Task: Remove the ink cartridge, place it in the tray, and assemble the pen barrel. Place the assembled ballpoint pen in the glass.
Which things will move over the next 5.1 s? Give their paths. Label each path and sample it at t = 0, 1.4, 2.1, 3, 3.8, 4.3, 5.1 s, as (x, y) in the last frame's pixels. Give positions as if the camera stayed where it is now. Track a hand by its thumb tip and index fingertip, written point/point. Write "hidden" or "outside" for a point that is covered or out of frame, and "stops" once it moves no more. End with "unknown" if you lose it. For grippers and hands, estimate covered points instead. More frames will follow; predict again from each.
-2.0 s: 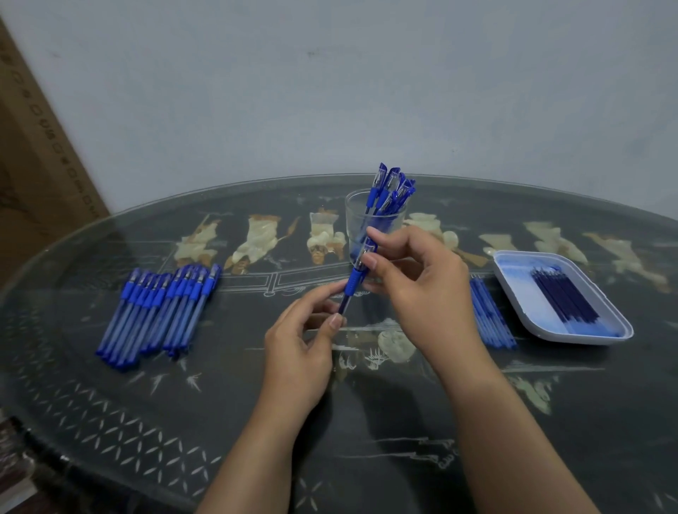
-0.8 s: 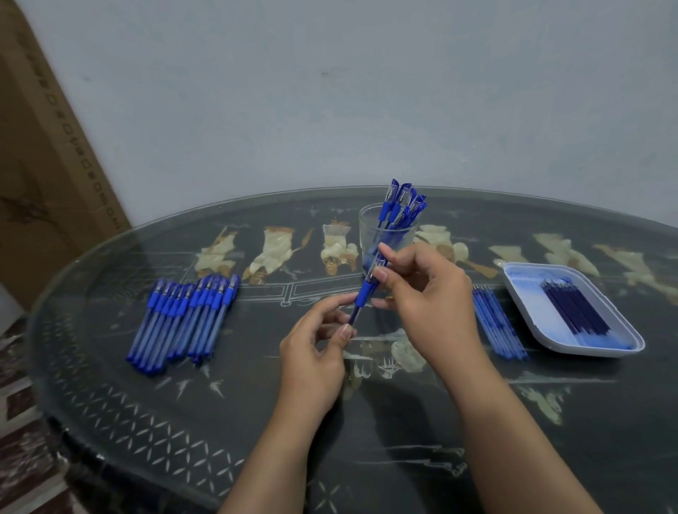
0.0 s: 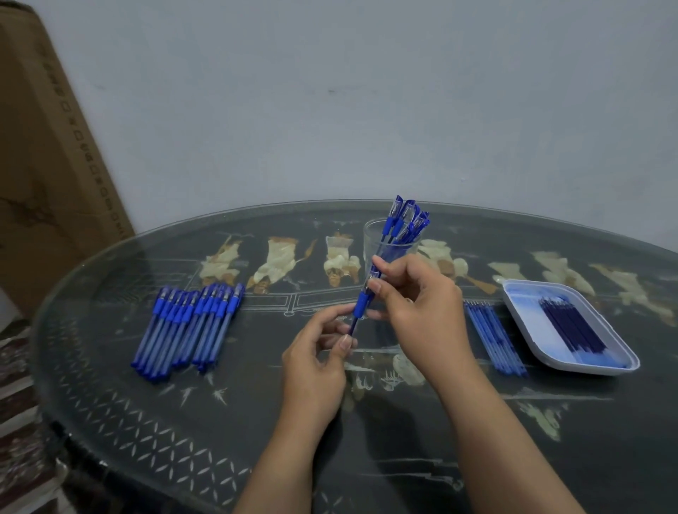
blue capped ballpoint pen: (359, 309) (406, 218) (392, 247) hidden hidden hidden hidden
ballpoint pen with blue grip: (226, 324) (226, 324) (226, 324) (226, 324) (237, 321) (348, 332) (420, 355)
blue pen cap with clip: (238, 290) (238, 290) (238, 290) (238, 290) (234, 294) (315, 309) (374, 350)
left hand: (350, 344)/(360, 310) (318, 345)/(308, 320) (317, 343)/(311, 322) (188, 345)/(185, 323) (196, 347)/(193, 324) (228, 332)/(222, 313) (379, 354)/(380, 337)
right hand: (371, 287)/(373, 290) (428, 196)/(444, 175) (394, 225)/(398, 217) (262, 338)/(263, 332) (240, 329)/(241, 342) (364, 346)/(356, 341) (409, 366)/(404, 348)

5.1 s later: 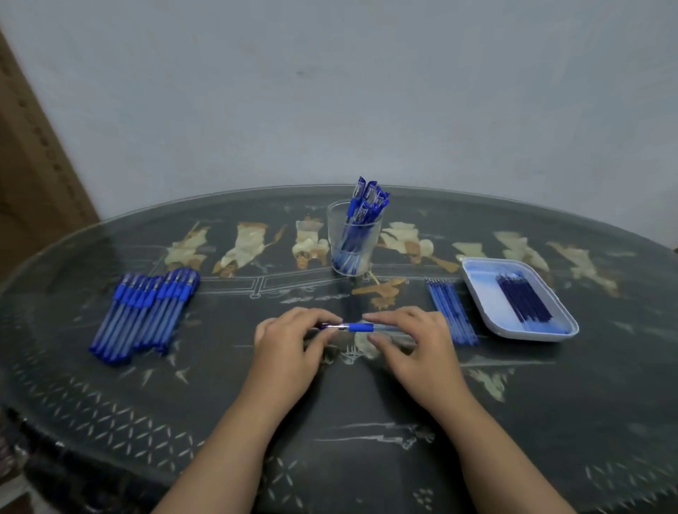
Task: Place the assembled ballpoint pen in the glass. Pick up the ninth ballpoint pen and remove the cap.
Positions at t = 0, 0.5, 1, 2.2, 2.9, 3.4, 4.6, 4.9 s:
ballpoint pen with blue grip: (376, 329) (377, 332) (392, 327) (389, 317) stops
small metal pen tip cone: hidden hidden (346, 329) (351, 314) (358, 312) (352, 312) (305, 299) (294, 316)
left hand: (337, 330)/(339, 314) (345, 336)/(347, 327) (321, 318)/(334, 327) (355, 321)/(358, 312) (361, 310)/(359, 297) (349, 320)/(350, 305) (305, 301)/(312, 296) (293, 318)/(299, 308)
right hand: (367, 340)/(362, 323) (363, 338)/(362, 324) (378, 330)/(377, 319) (373, 320)/(371, 309) (373, 318)/(370, 306) stops

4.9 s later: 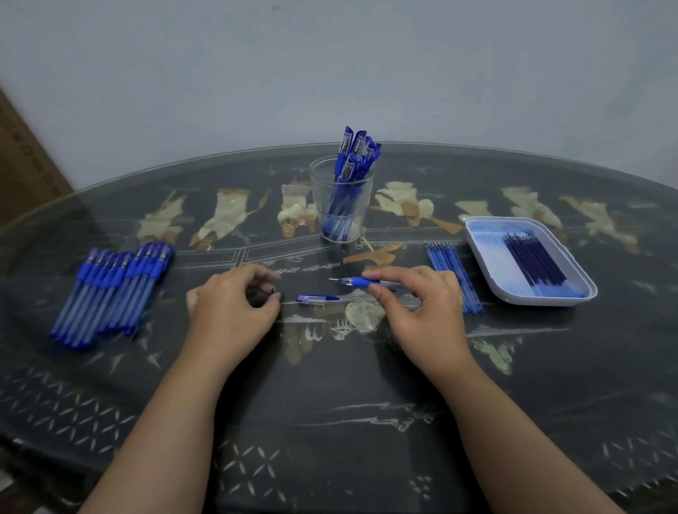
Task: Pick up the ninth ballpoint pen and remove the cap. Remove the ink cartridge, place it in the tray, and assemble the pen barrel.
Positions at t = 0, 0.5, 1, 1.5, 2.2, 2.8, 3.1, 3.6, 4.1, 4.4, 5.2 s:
ballpoint pen with blue grip: (386, 285) (387, 279) (398, 277) (396, 275) (373, 286) (371, 295) (379, 283) (375, 272) stops
small metal pen tip cone: (273, 290) (290, 287) stops
pale empty ink cartridge: (334, 280) (337, 265) (349, 254) (353, 246) (404, 230) (444, 241) (509, 220) (443, 270) (434, 261) (432, 261) (442, 277)
left hand: (276, 293)/(282, 281) (287, 286)/(294, 276) (290, 286)/(293, 279) (293, 287)/(297, 276) (377, 309)/(369, 281) (374, 314)/(378, 290) (382, 297)/(388, 277) (381, 285)/(376, 265) (384, 289)/(380, 268) stops
right hand: (369, 285)/(363, 273) (371, 280)/(366, 268) (381, 272)/(377, 258) (382, 271)/(377, 257) (392, 253)/(390, 249) (454, 239)/(472, 226) (528, 213)/(551, 198) (435, 259)/(434, 235) (435, 269)/(431, 244) (436, 269)/(429, 247) (456, 244)/(456, 236)

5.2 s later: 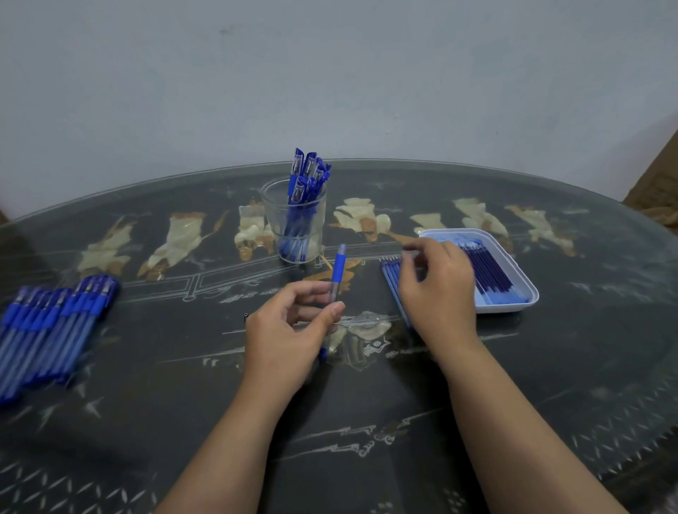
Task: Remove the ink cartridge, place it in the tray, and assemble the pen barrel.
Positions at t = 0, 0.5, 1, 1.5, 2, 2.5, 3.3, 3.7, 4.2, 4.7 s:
ballpoint pen with blue grip: (334, 296) (334, 296) (334, 298) (334, 296) (339, 299) (349, 302) (338, 297) (265, 269) (210, 283) (217, 287)
small metal pen tip cone: (246, 318) (246, 318) (246, 318) (246, 318) (246, 318) (246, 318) (246, 318) (246, 318) (246, 318) (259, 267)
dark blue full ink cartridge: hidden hidden (471, 272) (458, 259) (382, 220) (409, 225) (365, 229) (271, 217) (218, 237) (233, 238)
left hand: (341, 310)/(335, 291) (342, 313)/(336, 293) (342, 313)/(336, 293) (342, 312)/(337, 292) (343, 314)/(341, 294) (350, 321)/(352, 297) (339, 312)/(340, 292) (270, 280)/(266, 262) (207, 295)/(205, 279) (218, 296)/(220, 280)
right hand: (408, 259)/(408, 251) (480, 286)/(472, 275) (481, 291)/(467, 274) (479, 274)/(461, 256) (376, 249)/(373, 223) (393, 239)/(397, 216) (358, 254)/(355, 246) (342, 269)/(335, 266) (239, 311)/(250, 294) (267, 275)/(261, 271)

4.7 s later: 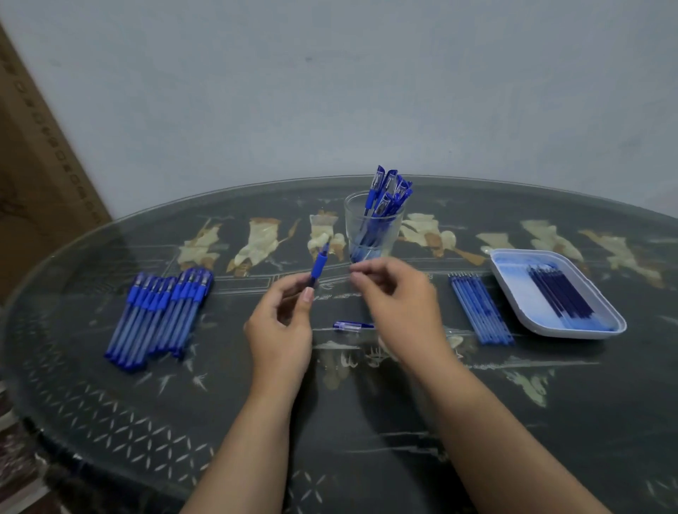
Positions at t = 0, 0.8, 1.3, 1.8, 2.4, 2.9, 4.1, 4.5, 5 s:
ballpoint pen with blue grip: (310, 286) (343, 301) (345, 299) (344, 297) (342, 296) (342, 296) (354, 302) stops
blue pen cap with clip: (353, 325) (353, 325) (353, 325) (353, 325) (353, 325) (353, 325) (403, 231) (386, 242) (391, 237)
small metal pen tip cone: (351, 271) (382, 278) (381, 277) (381, 272) (376, 272) (375, 274) (366, 259) (369, 261) hidden
left hand: (309, 295)/(315, 280) (340, 311)/(358, 294) (340, 308)/(359, 292) (338, 306)/(355, 289) (336, 305)/(351, 289) (334, 306)/(348, 292) (353, 316)/(358, 294) stops
right hand: (354, 280)/(349, 275) (382, 276)/(383, 279) (376, 272)/(386, 283) (386, 262)/(384, 264) (372, 271)/(385, 276) (374, 274)/(376, 275) (388, 239)/(403, 218) (376, 248)/(388, 228) (380, 242)/(396, 223)

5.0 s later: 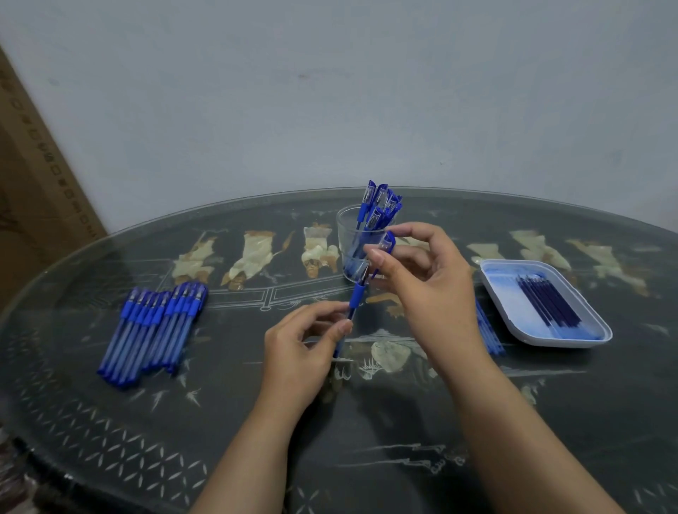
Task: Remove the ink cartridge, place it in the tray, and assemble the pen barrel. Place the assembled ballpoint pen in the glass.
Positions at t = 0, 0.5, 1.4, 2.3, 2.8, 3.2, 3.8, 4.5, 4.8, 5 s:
ballpoint pen with blue grip: (350, 316) (347, 312) (346, 311) (390, 186) (360, 235) (362, 239) hidden hidden hidden hidden
blue pen cap with clip: (381, 251) (362, 267) (359, 267) (425, 150) (369, 196) hidden hidden hidden hidden hidden
blue capped ballpoint pen: (189, 327) (189, 327) (189, 327) (189, 327) (189, 327) (189, 327) (189, 327) (189, 326) (197, 316) (214, 305)
left hand: (350, 330)/(351, 309) (346, 328)/(347, 309) (345, 328)/(349, 309) (310, 326)/(290, 299) (306, 325)/(290, 301) (301, 325)/(290, 302) (163, 334)/(155, 311) (145, 345)/(147, 321) stops
right hand: (370, 257)/(385, 238) (349, 279)/(362, 261) (346, 280)/(365, 279) (417, 158)/(442, 135) (361, 200)/(371, 193) (365, 221)/(364, 207) (274, 318)/(271, 319) (194, 326)/(194, 334) (197, 321)/(197, 331) (218, 310)/(214, 316)

